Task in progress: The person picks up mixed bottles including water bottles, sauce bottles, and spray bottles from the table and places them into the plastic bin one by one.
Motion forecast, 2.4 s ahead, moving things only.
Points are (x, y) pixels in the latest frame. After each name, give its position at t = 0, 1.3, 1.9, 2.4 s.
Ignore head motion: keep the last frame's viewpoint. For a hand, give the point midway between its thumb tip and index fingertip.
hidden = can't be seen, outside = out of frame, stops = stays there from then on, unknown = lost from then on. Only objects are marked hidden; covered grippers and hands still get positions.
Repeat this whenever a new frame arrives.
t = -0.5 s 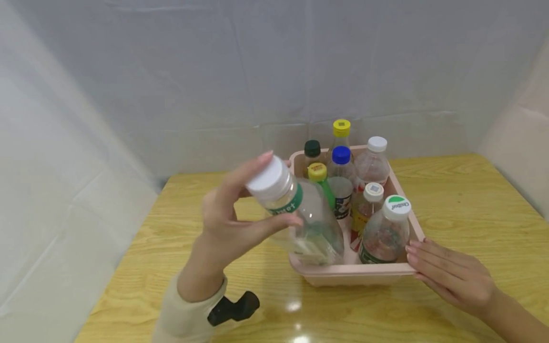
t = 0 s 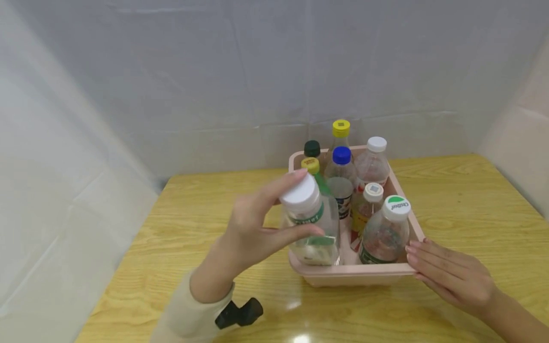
large clear water bottle with white cap and green label: (309, 221) (327, 230) stops
left hand: (306, 204) (327, 218) stops

